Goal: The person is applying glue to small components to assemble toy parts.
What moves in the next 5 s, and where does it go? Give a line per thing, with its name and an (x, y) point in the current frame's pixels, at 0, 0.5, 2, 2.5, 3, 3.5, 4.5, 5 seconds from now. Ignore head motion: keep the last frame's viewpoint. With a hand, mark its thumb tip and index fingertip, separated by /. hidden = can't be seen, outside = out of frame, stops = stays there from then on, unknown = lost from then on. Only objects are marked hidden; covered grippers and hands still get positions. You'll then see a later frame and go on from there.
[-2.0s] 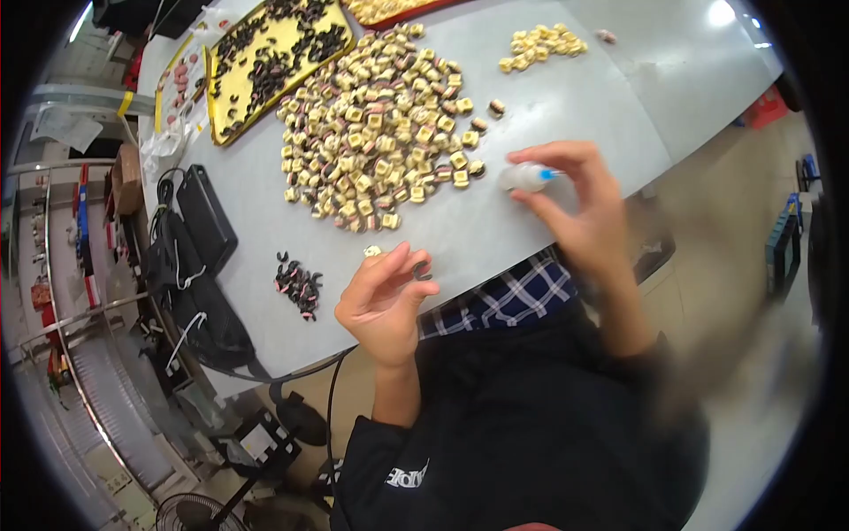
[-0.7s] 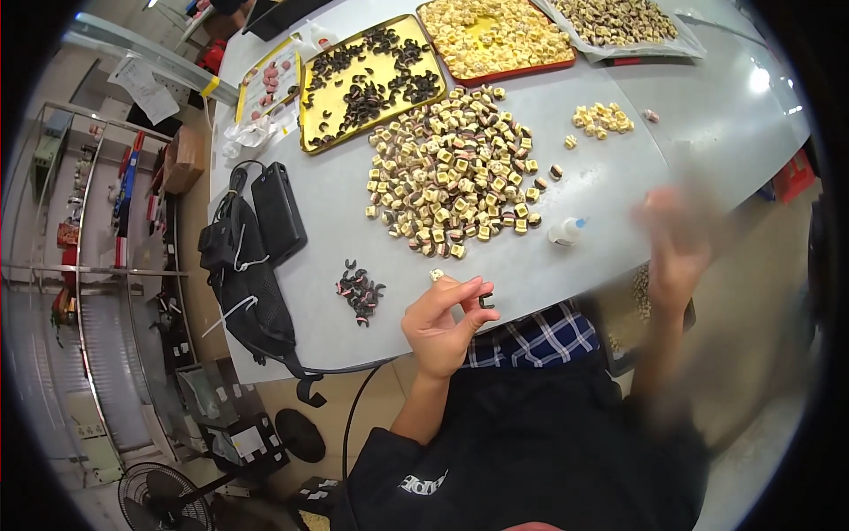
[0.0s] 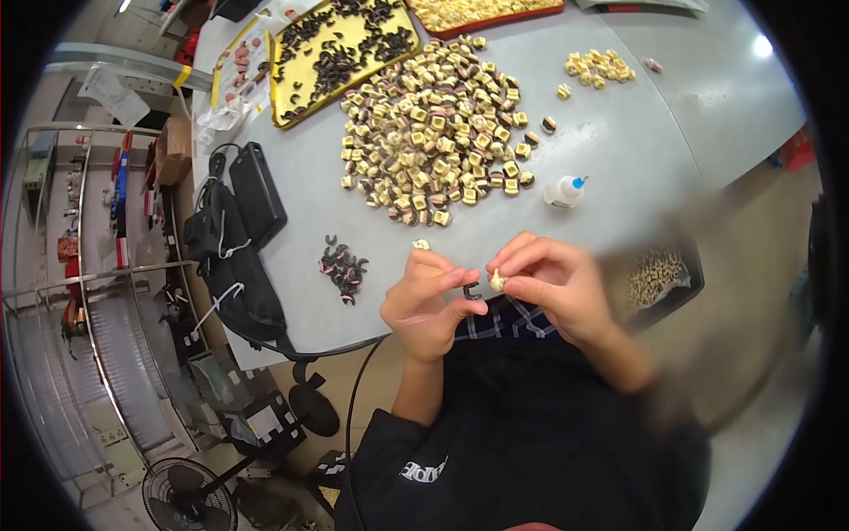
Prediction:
black C-shaped toy part: (470, 291) (481, 292) (491, 286) (482, 258) (484, 272) (477, 289) (483, 282) hidden
cream toy head: (497, 280) (493, 290) (499, 285) (491, 254) (492, 279) (486, 286) (488, 284) hidden
left hand: (490, 307)/(462, 271) (502, 306)/(479, 276) (502, 287)/(488, 267) (480, 263)/(468, 237) (477, 277)/(467, 255) (503, 298)/(481, 269) (494, 291)/(477, 278) (392, 167)/(366, 133)
right hand: (510, 287)/(506, 268) (506, 294)/(502, 273) (508, 274)/(513, 251) (511, 250)/(480, 238) (506, 278)/(495, 244) (499, 291)/(497, 271) (518, 270)/(512, 257) (599, 217)/(609, 195)

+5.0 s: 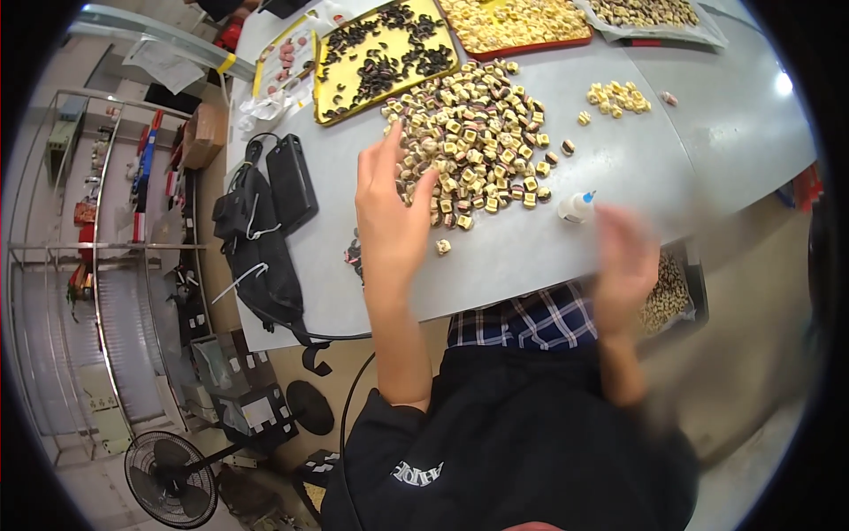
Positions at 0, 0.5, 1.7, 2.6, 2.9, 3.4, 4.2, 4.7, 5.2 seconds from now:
glue bottle with blue nozzle: (577, 207) hidden hidden (594, 211) (582, 216) (574, 226) (568, 227) stops
black C-shaped toy part: hidden hidden (362, 210) (476, 255) (481, 258) (486, 271) stops
left hand: (427, 170)/(407, 137) (356, 239)/(344, 227) (364, 218)/(360, 209) (477, 262)/(454, 238) (484, 264)/(458, 237) (491, 274)/(447, 241) (499, 278)/(436, 247) stops
right hand: (606, 231)/(616, 212) (574, 217)/(582, 184) (600, 216)/(609, 186) (625, 210)/(600, 186) (617, 200)/(582, 191) (591, 215)/(566, 212) (580, 219)/(562, 214) (586, 213)/(565, 210) (584, 208)/(564, 208)

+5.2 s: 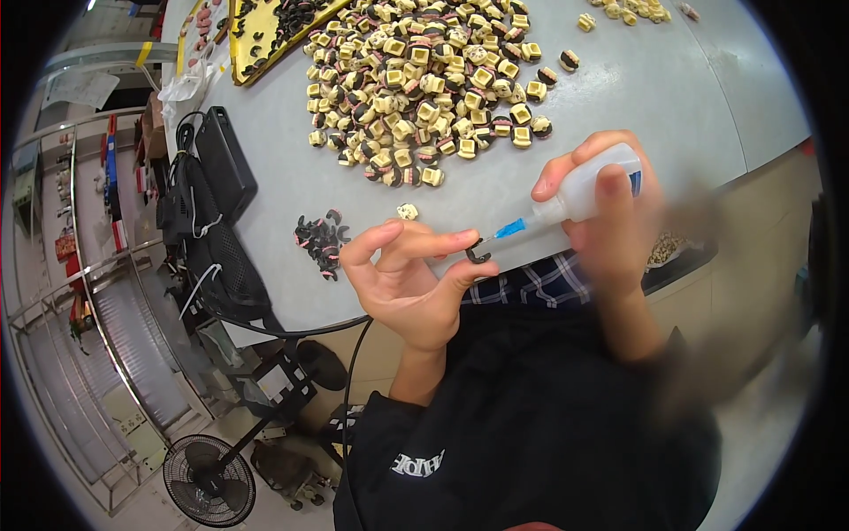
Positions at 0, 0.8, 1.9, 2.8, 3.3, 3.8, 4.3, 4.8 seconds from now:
glue bottle with blue nozzle: (592, 187) (598, 146) stops
black C-shaped toy part: (475, 252) (447, 243) (476, 280) (495, 307) (530, 271) (515, 280) (526, 302) (503, 278)
cream toy head: hidden hidden (510, 296) (508, 306) (540, 277) (527, 281) (518, 310) (503, 286)
left hand: (495, 260)/(391, 223) (468, 255)/(377, 213) (492, 284)/(407, 224) (511, 312)/(474, 272) (473, 326)/(452, 266) (504, 320)/(481, 274) (517, 299)/(518, 287) (509, 278)/(507, 265)
right hand: (614, 160)/(578, 154) (594, 169)/(624, 119) (528, 303)/(540, 296) (518, 310)/(499, 268) (566, 282)/(513, 253) (540, 283)/(512, 205) (529, 330)/(528, 210) (510, 294)/(519, 212)

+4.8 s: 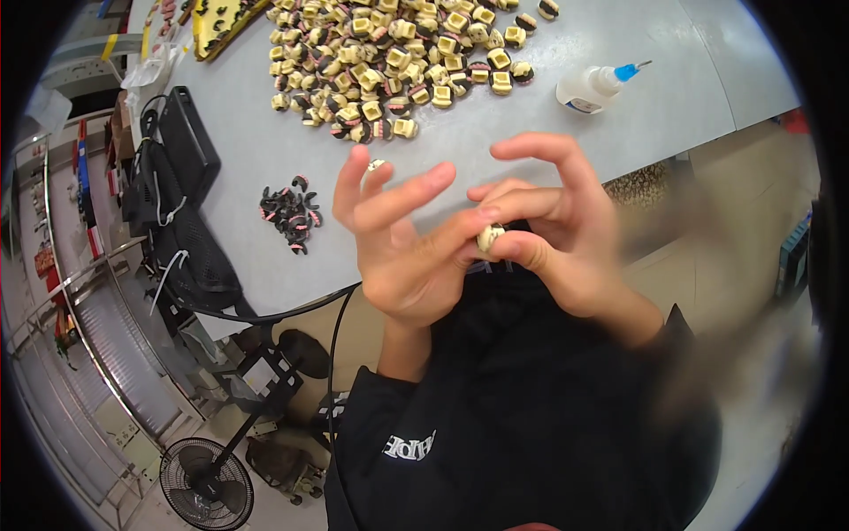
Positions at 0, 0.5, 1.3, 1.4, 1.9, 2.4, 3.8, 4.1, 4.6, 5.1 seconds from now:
glue bottle with blue nozzle: (589, 89) (589, 89) (589, 89) (589, 89) (589, 89) (589, 89) (589, 89) (589, 89) (609, 113) (582, 120)
black C-shaped toy part: (490, 232) (470, 204) (481, 212) (479, 211) (423, 145) hidden hidden hidden hidden hidden
cream toy head: (490, 240) (479, 202) (475, 222) (472, 220) (424, 158) hidden hidden hidden hidden hidden
black C-shaped toy part: hidden hidden hidden hidden hidden hidden hidden hidden (407, 198) (433, 216)
left hand: (495, 233)/(492, 217) (486, 216)/(468, 182) (490, 229)/(472, 194) (490, 231)/(471, 194) (452, 171)/(412, 130) (301, 200)/(262, 184) (316, 196)/(300, 198) (304, 211)/(290, 215) (422, 210)/(391, 185) (458, 217)/(429, 195)
right hand: (499, 248)/(502, 159) (508, 193)/(493, 183) (525, 214)/(503, 169) (527, 216)/(501, 169) (539, 209)/(524, 166) (644, 191)/(675, 165) (607, 127)/(635, 92) (577, 139)/(623, 82) (603, 127)/(601, 79) (623, 100)/(565, 80)

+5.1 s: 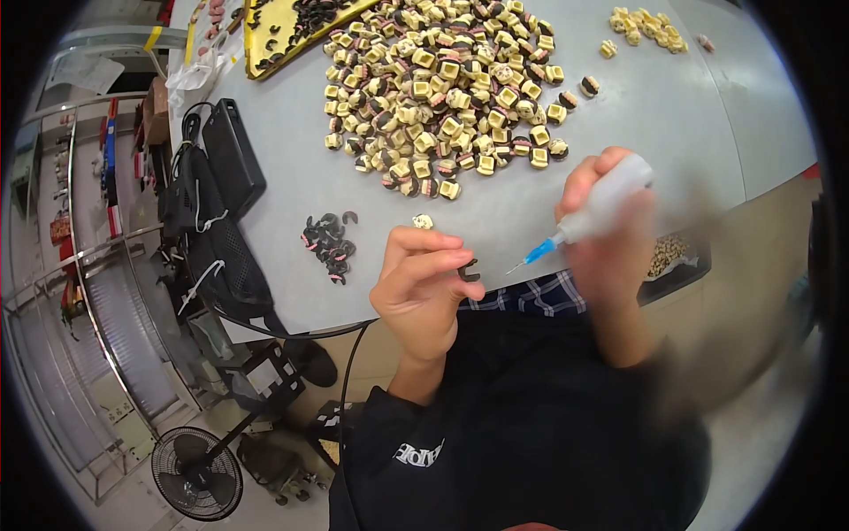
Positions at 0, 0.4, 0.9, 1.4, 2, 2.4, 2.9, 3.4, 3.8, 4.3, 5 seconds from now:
glue bottle with blue nozzle: (606, 202) (589, 216) (586, 218) (590, 213) (590, 213) (600, 204) (638, 167) stops
black C-shaped toy part: (467, 271) (477, 277) (477, 279) (477, 279) (482, 276) (475, 271) (447, 259) (457, 247) (452, 251) (477, 304) (495, 333)
cream toy head: (608, 49) (608, 49) (608, 49) (608, 49) (608, 49) (608, 49) (608, 49) (608, 49) (585, 145) (513, 315) (507, 330)
left hand: (487, 272)/(467, 254) (503, 285)/(478, 263) (509, 299)/(479, 265) (507, 304)/(475, 266) (512, 300)/(479, 264) (505, 298)/(471, 258) (465, 277)/(443, 248) (472, 263)/(452, 238) (468, 265)/(450, 242) (492, 327)/(477, 288) (511, 346)/(497, 318)
right hand: (643, 193)/(597, 164) (623, 209)/(586, 178) (622, 214)/(584, 181) (625, 208)/(585, 180) (638, 209)/(584, 173) (638, 200)/(599, 173) (629, 178)/(663, 158) (668, 97)/(674, 90) (627, 69)/(631, 52) (522, 323)/(530, 331) (517, 347)/(514, 311)

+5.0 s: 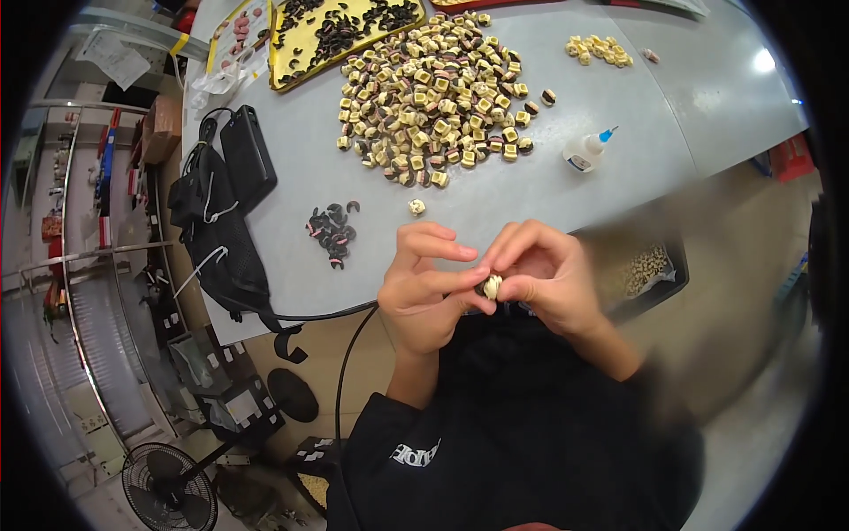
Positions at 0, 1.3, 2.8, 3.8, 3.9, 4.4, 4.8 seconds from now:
black C-shaped toy part: (482, 287) (502, 290) hidden hidden hidden hidden hidden
cream toy head: (492, 287) (511, 289) hidden hidden hidden hidden hidden
black C-shaped toy part: hidden hidden hidden hidden hidden (378, 201) (430, 225)
left hand: (497, 304)/(482, 272) (509, 303)/(502, 270) (356, 230)/(343, 216) (342, 211)/(345, 193) (342, 211)/(345, 193) (381, 212)/(374, 191) (443, 239)/(431, 215)
right hand: (502, 294)/(497, 265) (531, 284)/(511, 243) (440, 137)/(432, 108) (607, 200)/(612, 189) (609, 200)/(614, 188) (593, 174)/(617, 144) (577, 167)/(591, 136)

